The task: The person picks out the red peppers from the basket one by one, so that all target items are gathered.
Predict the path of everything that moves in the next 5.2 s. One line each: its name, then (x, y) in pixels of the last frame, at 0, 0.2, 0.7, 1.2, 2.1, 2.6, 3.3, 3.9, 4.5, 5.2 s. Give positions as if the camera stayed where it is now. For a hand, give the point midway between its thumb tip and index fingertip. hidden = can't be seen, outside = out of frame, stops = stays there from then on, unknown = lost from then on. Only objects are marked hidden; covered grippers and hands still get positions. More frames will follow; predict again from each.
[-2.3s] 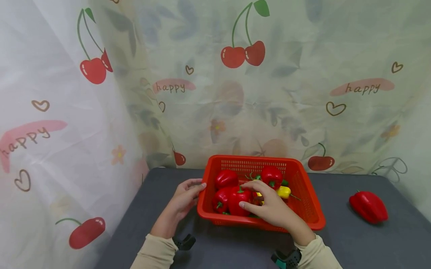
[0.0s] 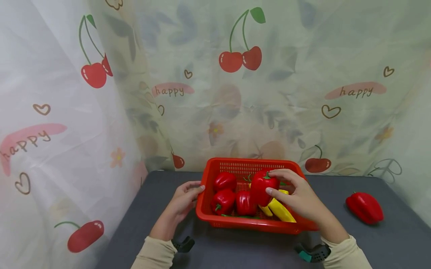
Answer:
red bell pepper: (265, 188) (271, 186) (286, 183) (298, 182) (321, 179) (335, 180) (338, 188) (340, 191) (336, 196) (334, 202)
right hand: (265, 181) (272, 179) (288, 175) (301, 174) (324, 173) (337, 172) (339, 179) (340, 182) (335, 185) (332, 190)

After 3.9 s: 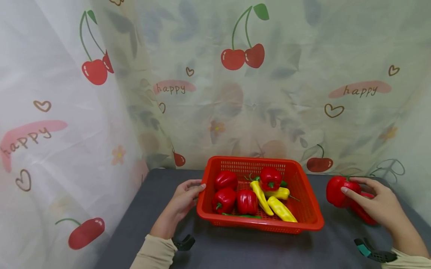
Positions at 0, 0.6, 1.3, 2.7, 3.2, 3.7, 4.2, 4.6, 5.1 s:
red bell pepper: (342, 191) (338, 196) (335, 201) (326, 201) stops
right hand: (342, 182) (337, 185) (334, 190) (332, 191) (330, 189) (328, 187) (323, 178) (315, 168) (295, 158)

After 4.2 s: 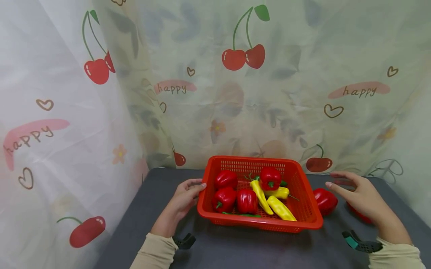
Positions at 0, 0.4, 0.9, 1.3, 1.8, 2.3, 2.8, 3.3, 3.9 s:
right hand: (323, 177) (315, 168) (294, 158) (282, 156) (270, 161) (266, 163) (264, 167) stops

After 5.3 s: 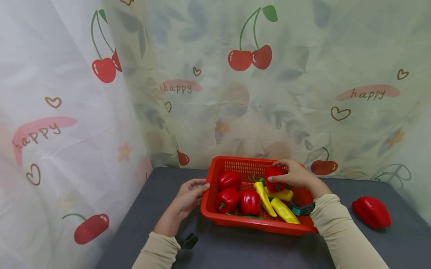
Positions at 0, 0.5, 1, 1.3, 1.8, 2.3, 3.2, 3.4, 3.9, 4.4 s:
red bell pepper: (275, 179) (283, 176) (290, 174) (295, 173) (305, 173) (315, 172) (332, 178) (335, 181) (342, 188) (349, 193)
right hand: (268, 171) (276, 168) (283, 166) (287, 166) (299, 165) (307, 164) (326, 169) (329, 171) (336, 178) (342, 182)

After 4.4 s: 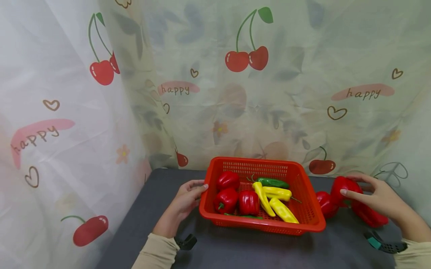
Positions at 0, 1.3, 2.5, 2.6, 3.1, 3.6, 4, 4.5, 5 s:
red bell pepper: (346, 192) (356, 204) (352, 216) stops
right hand: (340, 180) (350, 191) (347, 195) (347, 195) (343, 194) (337, 190) (329, 189) (318, 188) (303, 183)

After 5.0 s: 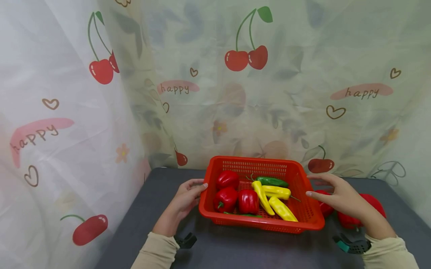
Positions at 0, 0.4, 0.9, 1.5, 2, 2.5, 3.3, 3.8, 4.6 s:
right hand: (303, 182) (289, 181) (272, 185) (254, 190) (248, 193) (247, 195) stops

